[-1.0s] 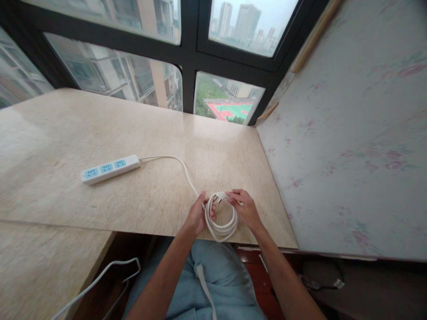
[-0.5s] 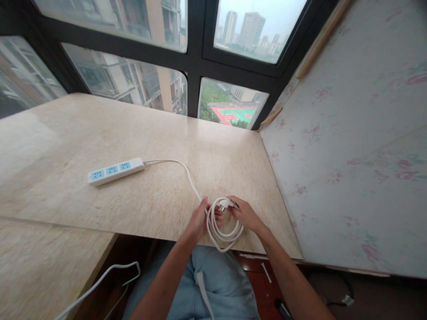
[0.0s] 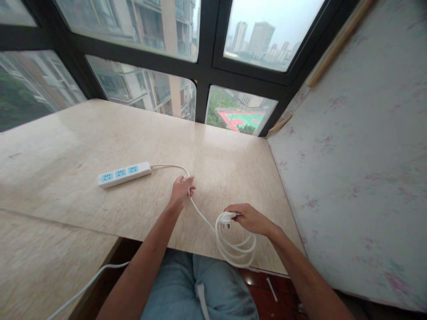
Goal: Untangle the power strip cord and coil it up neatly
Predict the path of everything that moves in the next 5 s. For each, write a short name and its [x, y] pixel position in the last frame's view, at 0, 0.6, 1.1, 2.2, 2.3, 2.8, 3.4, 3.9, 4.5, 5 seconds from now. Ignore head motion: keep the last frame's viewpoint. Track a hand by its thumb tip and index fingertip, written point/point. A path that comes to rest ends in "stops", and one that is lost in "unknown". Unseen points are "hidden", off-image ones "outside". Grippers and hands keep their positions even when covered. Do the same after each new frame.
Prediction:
white power strip with cord: [125, 174] [162, 171] [182, 172] [182, 173] [181, 173] [185, 173] [213, 176] [216, 174] [234, 175] [239, 197]
right hand: [236, 218]/[225, 222] [223, 210]/[215, 223] [212, 208]/[203, 215] [239, 201]/[225, 190] [235, 195]/[221, 189] [228, 190]/[225, 188] [227, 206]/[226, 204] [219, 190]/[213, 180] [227, 180]/[233, 167] [227, 211]/[228, 192]

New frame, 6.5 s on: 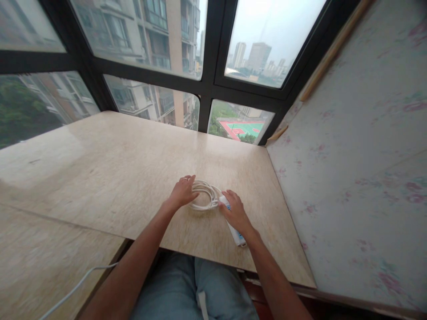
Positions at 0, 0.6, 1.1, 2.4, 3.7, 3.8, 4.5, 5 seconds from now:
white power strip with cord: [233, 220] [232, 224] [231, 223] [235, 218] [240, 216] stops
left hand: [197, 193]/[195, 178] [198, 188]/[196, 190] [198, 184]/[198, 177] [199, 185]/[197, 186] [197, 194]/[200, 199] stops
right hand: [221, 203]/[221, 193] [210, 195]/[211, 192] [210, 197]/[212, 191] [233, 223]/[238, 207] [238, 223]/[240, 207] [238, 223]/[239, 208] [217, 231]/[210, 215] [215, 217]/[211, 214]

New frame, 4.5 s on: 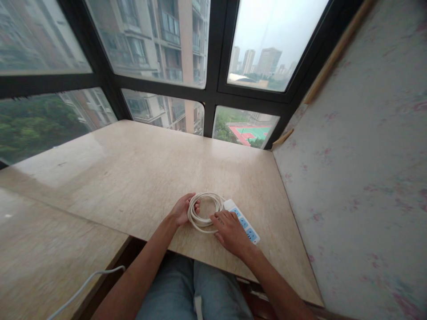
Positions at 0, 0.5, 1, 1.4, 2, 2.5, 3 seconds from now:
white power strip with cord: [242, 221] [240, 220] [239, 220] [239, 220] [239, 218] [263, 205] [275, 187]
left hand: [195, 195]/[198, 200] [195, 198]/[198, 202] [193, 201]/[196, 196] [192, 200]/[196, 197] [201, 190]/[200, 194] [233, 171]/[233, 173] [253, 157]/[254, 160]
right hand: [216, 234]/[209, 218] [214, 220]/[209, 217] [207, 224]/[204, 220] [208, 229]/[203, 215] [224, 224]/[232, 202] [259, 204]/[264, 197] [273, 185]/[277, 180]

